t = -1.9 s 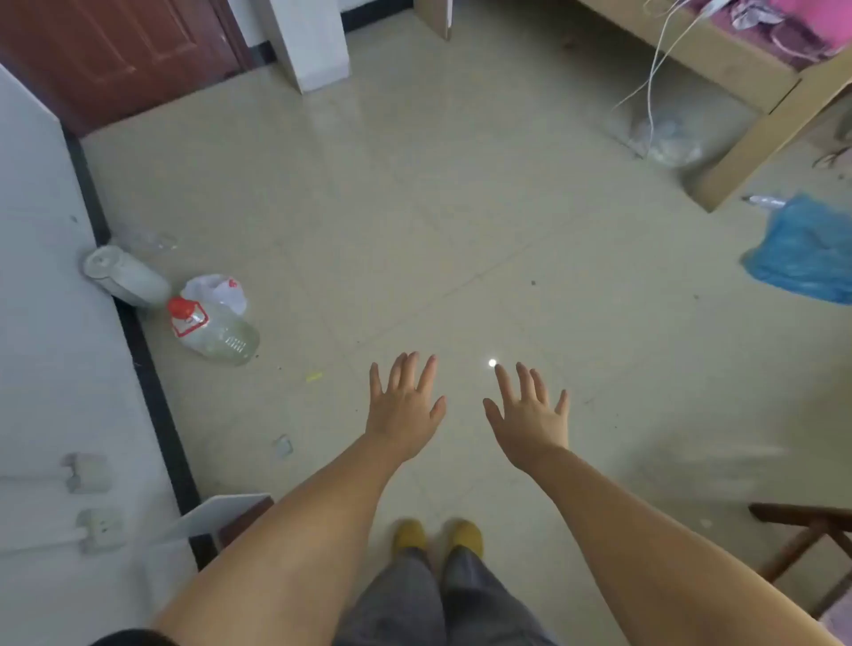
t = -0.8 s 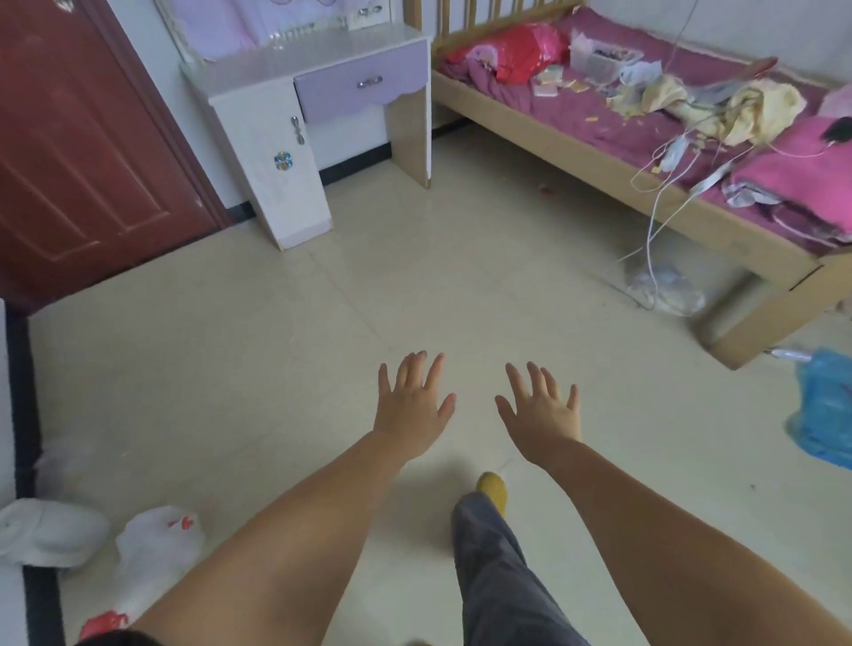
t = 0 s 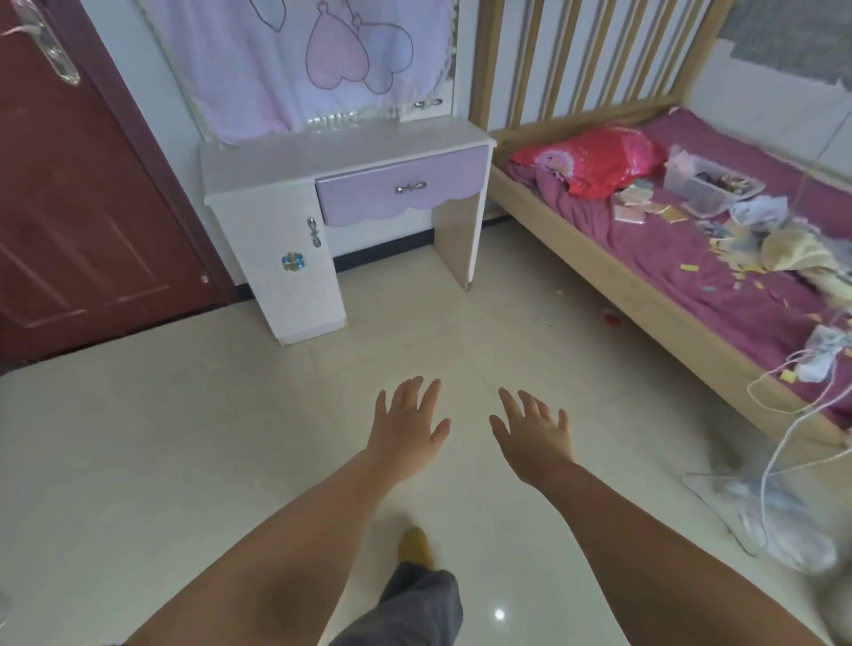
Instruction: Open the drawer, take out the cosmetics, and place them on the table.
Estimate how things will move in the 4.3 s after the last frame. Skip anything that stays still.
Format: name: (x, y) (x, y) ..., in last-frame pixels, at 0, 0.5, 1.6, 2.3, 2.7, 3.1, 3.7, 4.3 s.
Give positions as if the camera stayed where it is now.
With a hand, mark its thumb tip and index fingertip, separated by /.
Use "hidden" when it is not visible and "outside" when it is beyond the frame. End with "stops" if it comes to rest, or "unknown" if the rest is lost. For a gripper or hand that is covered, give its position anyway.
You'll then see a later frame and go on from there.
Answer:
purple-fronted drawer: (403, 185) (403, 185) (412, 174) (417, 186) (420, 189) stops
left hand: (445, 415)/(433, 375) (445, 249)/(436, 235) (397, 175)/(398, 187) (408, 199)/(410, 203) (418, 208)/(421, 208) (421, 217)/(423, 217) (431, 227)/(430, 227) (461, 173)/(461, 175)
right hand: (496, 415)/(504, 384) (481, 248)/(485, 237) (424, 176)/(424, 182) (431, 194)/(428, 198) (439, 201)/(436, 204) (443, 212)/(440, 210) (447, 223)/(445, 228) (476, 181)/(471, 184)

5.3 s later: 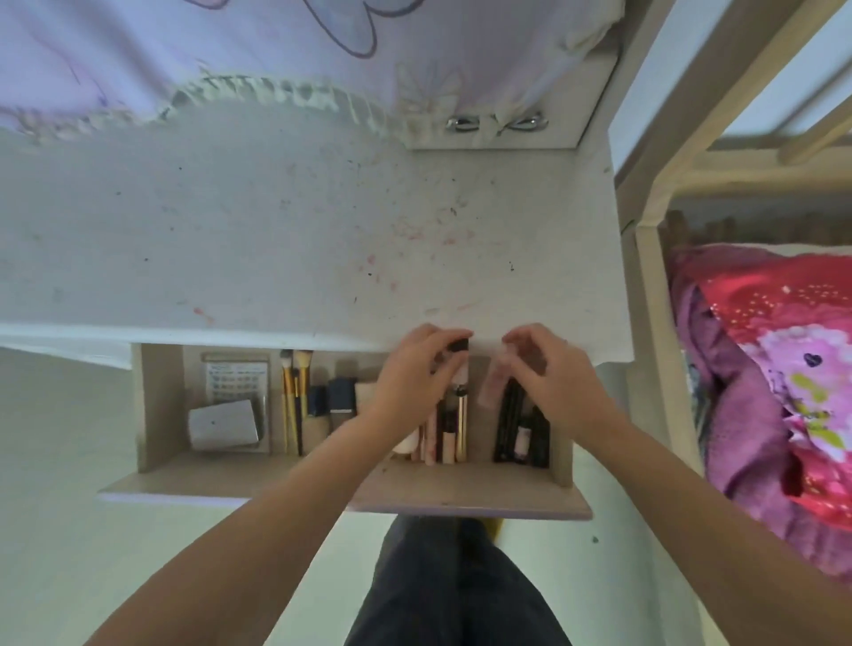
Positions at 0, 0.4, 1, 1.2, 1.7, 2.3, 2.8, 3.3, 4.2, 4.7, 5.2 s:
pale pink stick with black ends: (459, 364) (491, 231) (492, 243) stops
dusty pink lip gloss: (495, 378) (519, 247) stops
gold mascara tube: (462, 426) (462, 426) (462, 426) (462, 426) (469, 422) (449, 241) (461, 243) stops
black eyeliner pen: (503, 429) (503, 429) (503, 429) (503, 429) (499, 428) (475, 240) stops
small beige concealer with black cap: (449, 437) (449, 437) (449, 437) (449, 437) (449, 437) (449, 437) (449, 437) (441, 388) (419, 255) (437, 248) (447, 241)
slim black makeup pencil: (511, 424) (511, 424) (511, 424) (511, 424) (511, 424) (511, 424) (511, 424) (507, 426) (489, 260) (449, 244) (453, 233)
left hand: (462, 353)/(468, 326) (493, 210)/(496, 202) (480, 392)/(480, 389) (457, 412)/(462, 376) (469, 409)/(467, 394) (455, 185)/(457, 179) (460, 219)/(456, 203) (451, 422)/(454, 394) (412, 224)/(419, 214) (440, 203)/(434, 204) (453, 420)/(452, 403)
right hand: (499, 356)/(500, 342) (523, 214)/(517, 215) (509, 376)/(497, 375) (504, 408)/(507, 369) (502, 401)/(505, 386) (472, 180)/(476, 180) (510, 204)/(509, 195) (513, 398)/(519, 351) (502, 188)/(510, 186) (441, 175)/(447, 175) (520, 420)/(528, 381)

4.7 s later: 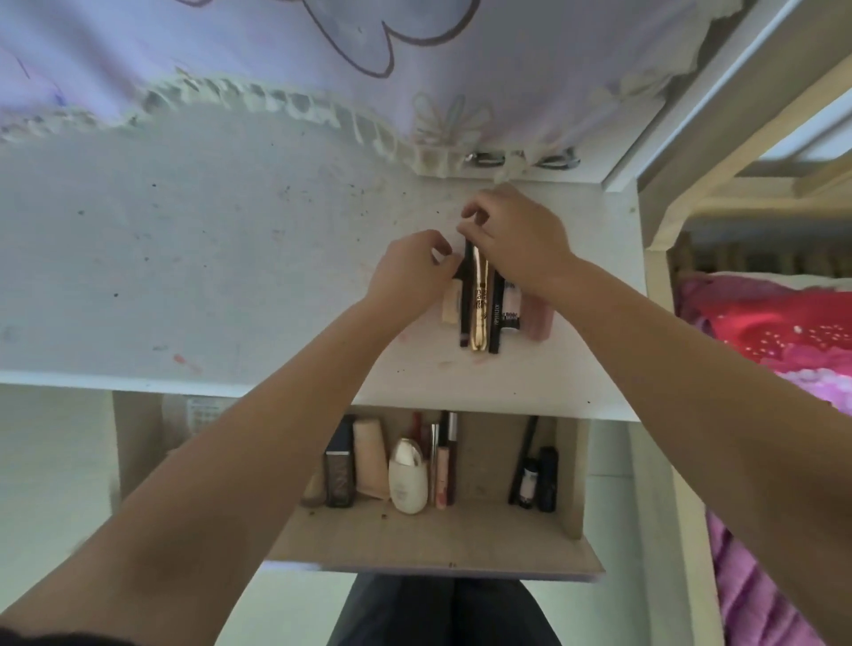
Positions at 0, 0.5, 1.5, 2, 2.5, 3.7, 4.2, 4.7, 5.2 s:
small beige concealer with black cap: (453, 296) (473, 298) stops
slim black makeup pencil: (466, 293) (489, 300) stops
brown lettered pen with white cap: (453, 457) (452, 466) (452, 481) (414, 286) (430, 294) stops
long black sharpened eyebrow pencil: (523, 458) (523, 458) (481, 457) (444, 281) stops
thin dark eyebrow pen: hidden hidden hidden (440, 463) (440, 463) (482, 502) (396, 283) (412, 297) (412, 297)
light pink patterned tube: (442, 477) (442, 477) (442, 477) (442, 477) (442, 477) (509, 445) (453, 283) stops
left hand: (456, 246)/(448, 243) (462, 472)/(459, 450) (451, 471)/(461, 433) (407, 235)/(411, 200) (426, 303)/(426, 289) (464, 440)/(475, 436) (387, 211)/(405, 211) (402, 304)/(407, 265) (425, 447)/(431, 407)
right hand: (460, 217)/(465, 213) (532, 472)/(539, 427) (481, 472)/(482, 469) (442, 270)/(444, 236) (451, 348)/(445, 339) (516, 420)/(508, 403) (450, 234)/(449, 236) (512, 416)/(503, 416) (537, 494)/(534, 480)

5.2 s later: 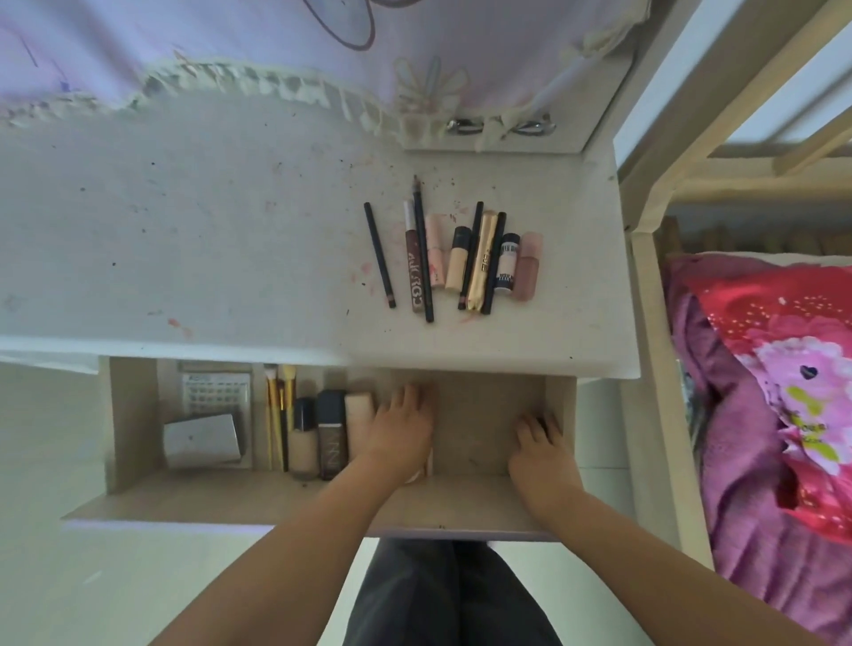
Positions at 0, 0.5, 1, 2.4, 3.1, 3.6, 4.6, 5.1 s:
slim white and silver pen: (437, 437) (451, 443) (361, 262) (392, 259) stops
pale pink stick with black ends: (513, 445) (509, 438) (560, 264) (549, 261) stops
peach concealer tube with rose cap: hidden hidden (423, 444) hidden (382, 262) stops
navy blue cosmetic tube: (534, 447) (534, 447) (534, 447) (521, 454) (574, 263) stops
white oval bottle with silver cap: (396, 439) (396, 439) (396, 439) (396, 439) (396, 439) (409, 446) (296, 305) (355, 130)
red lip pencil: (413, 394) (413, 394) (413, 394) (413, 394) (413, 394) (413, 394) (404, 322) (369, 259)
left hand: (416, 419)/(421, 382) (460, 408)/(457, 395) (358, 203)/(357, 206) (466, 428)/(456, 411) (378, 206)/(376, 209) (411, 424)/(416, 425) (295, 275)/(289, 252) (355, 116)/(358, 98)
right hand: (527, 464)/(524, 453) (489, 437)/(488, 427) (557, 223)/(561, 231) (506, 450)/(508, 437) (579, 221)/(565, 228) (447, 426)/(438, 404) (410, 261)/(407, 247) (372, 192)/(379, 186)

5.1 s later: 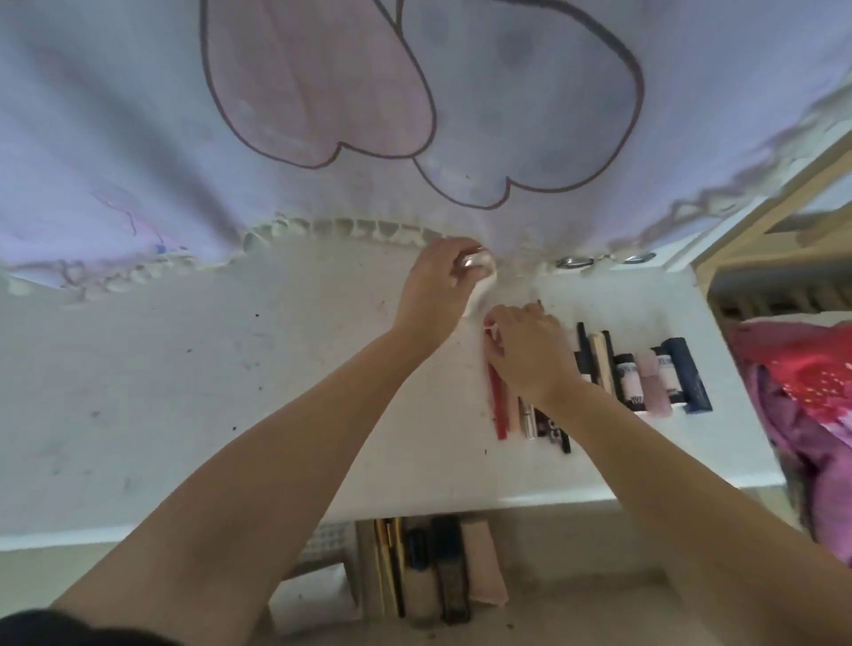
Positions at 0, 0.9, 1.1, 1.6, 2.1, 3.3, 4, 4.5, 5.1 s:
square foundation bottle with black cap: (450, 569) (450, 569) (455, 576) (453, 590) (362, 324) (446, 247) stops
flat peach makeup puff: (485, 562) (485, 562) (477, 566) (524, 577) (450, 365) (458, 365) stops
beige foundation bottle with round black cap: (419, 575) (419, 575) (419, 575) (419, 575) (419, 575) (419, 575) (457, 583) (422, 300) (400, 270)
yellow makeup brush with pale bristles: (398, 557) (398, 557) (398, 557) (398, 557) (398, 557) (398, 557) (406, 523) (393, 379) (428, 356)
left hand: (476, 265)/(475, 248) (451, 537)/(440, 489) (461, 547)/(447, 505) (475, 611)/(458, 571) (377, 326)/(361, 300) (373, 553)/(379, 535) (391, 530)/(394, 521) (386, 343)/(386, 365) (407, 364)/(401, 376)
right hand: (489, 328)/(489, 317) (478, 538)/(471, 494) (471, 553)/(475, 521) (537, 569)/(527, 547) (447, 306)/(431, 303) (425, 540)/(415, 497) (444, 596)/(441, 564) (415, 289)/(411, 264) (391, 255)/(389, 223)

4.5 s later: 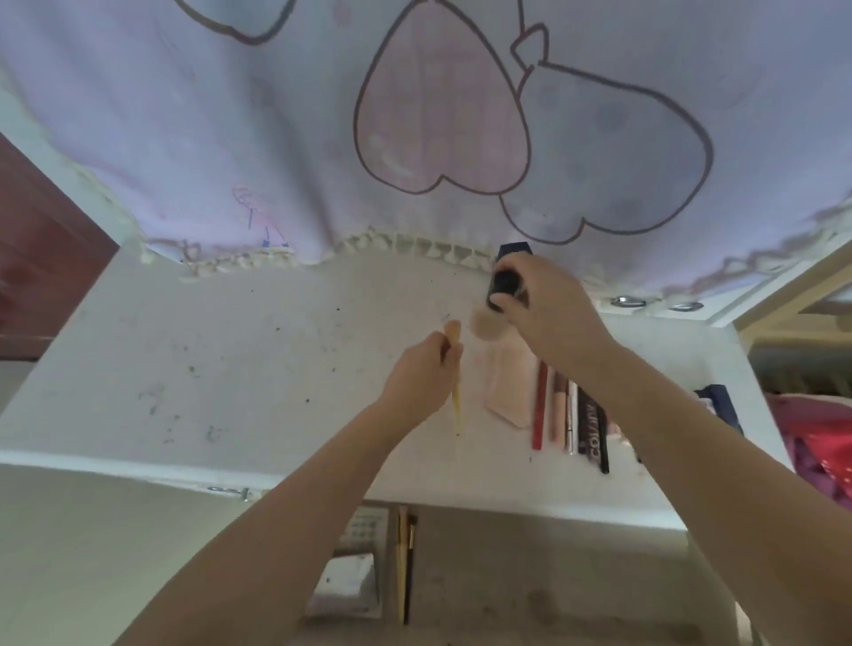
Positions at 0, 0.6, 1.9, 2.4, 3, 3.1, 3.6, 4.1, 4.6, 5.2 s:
beige foundation bottle with round black cap: (495, 306) (473, 282) stops
yellow makeup brush with pale bristles: (454, 376) (483, 366) stops
yellow makeup brush with dark bristles: (402, 562) (402, 562) (409, 527) (406, 429) (451, 371) stops
thin black makeup brush: (410, 570) (410, 570) (475, 537) (480, 421) (469, 369) stops
white rectangular compact case: (343, 585) (343, 585) (343, 585) (343, 585) (343, 585) (343, 585) (343, 585) (338, 604) (324, 596) (323, 602)
thin gold makeup brush: (398, 583) (398, 583) (398, 583) (398, 583) (398, 583) (398, 583) (398, 583) (398, 583) (382, 570) (388, 614)
left hand: (455, 342)/(450, 362) (467, 365)/(458, 377) (404, 556)/(399, 554) (414, 435)/(407, 447) (435, 373)/(414, 391) (400, 438)/(385, 457) (346, 580)/(356, 555) (331, 586)/(344, 553) (329, 585)/(336, 567) (319, 587)/(326, 565)
right hand: (495, 294)/(493, 274) (473, 267)/(473, 241) (429, 527)/(431, 522) (486, 380)/(488, 403) (443, 366)/(440, 364) (408, 491)/(406, 496) (389, 513)/(384, 490) (381, 536)/(382, 535) (368, 538)/(381, 533) (397, 609)/(395, 612)

